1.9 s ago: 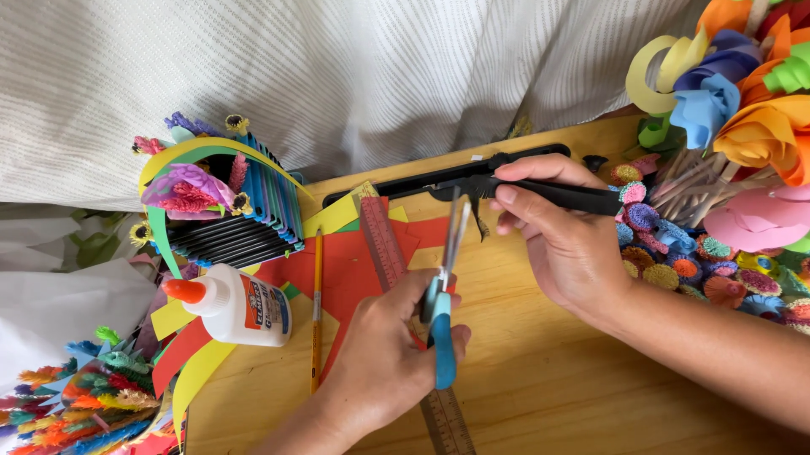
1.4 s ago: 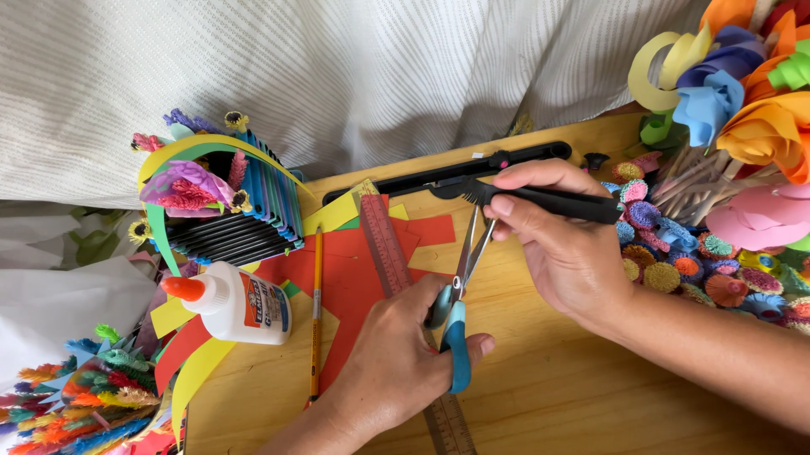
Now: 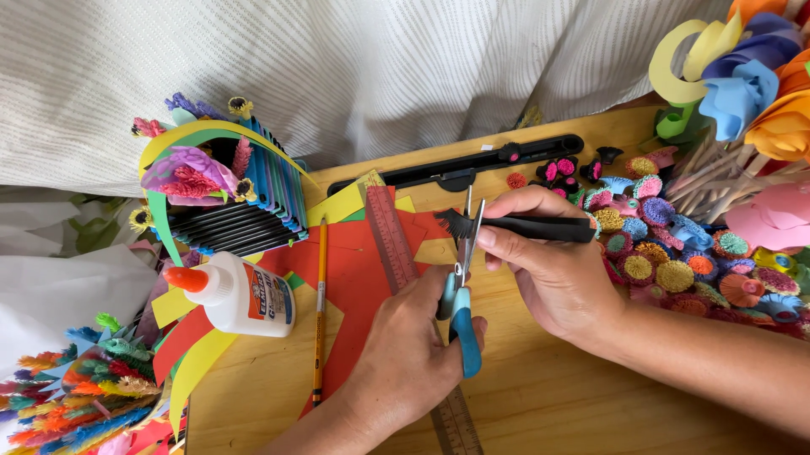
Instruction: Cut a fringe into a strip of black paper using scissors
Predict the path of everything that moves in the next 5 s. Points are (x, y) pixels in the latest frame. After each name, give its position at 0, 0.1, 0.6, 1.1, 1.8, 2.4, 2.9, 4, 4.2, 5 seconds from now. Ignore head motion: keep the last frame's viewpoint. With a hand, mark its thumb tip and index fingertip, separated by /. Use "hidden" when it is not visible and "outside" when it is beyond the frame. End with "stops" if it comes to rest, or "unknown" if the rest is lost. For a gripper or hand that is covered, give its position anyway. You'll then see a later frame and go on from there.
left hand: (480, 324)/(469, 290) (480, 324)/(470, 288) (480, 321)/(471, 295) (479, 324)/(471, 293) (483, 335)/(474, 301) (475, 323)/(470, 300) (470, 321)/(462, 308) (475, 326)/(472, 308) stops

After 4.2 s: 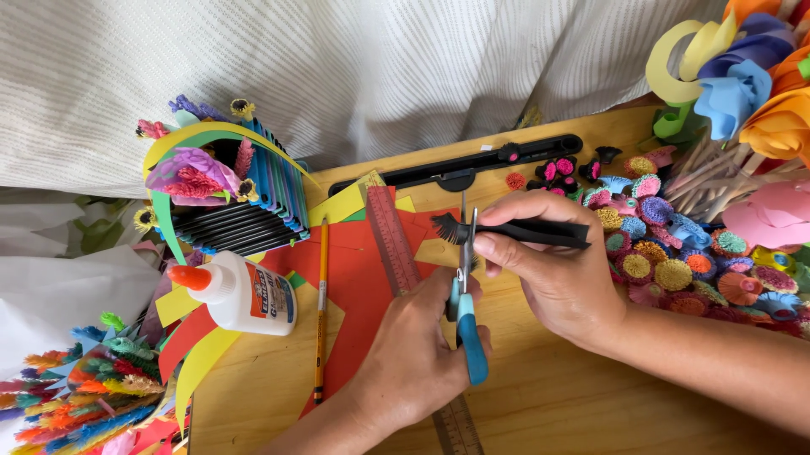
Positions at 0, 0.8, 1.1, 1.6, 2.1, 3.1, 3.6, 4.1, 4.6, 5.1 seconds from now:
black paper strip: (513, 230) (510, 229) (509, 227) (508, 228) (505, 228) (503, 227) (502, 230) (501, 228) (498, 229) (494, 226)

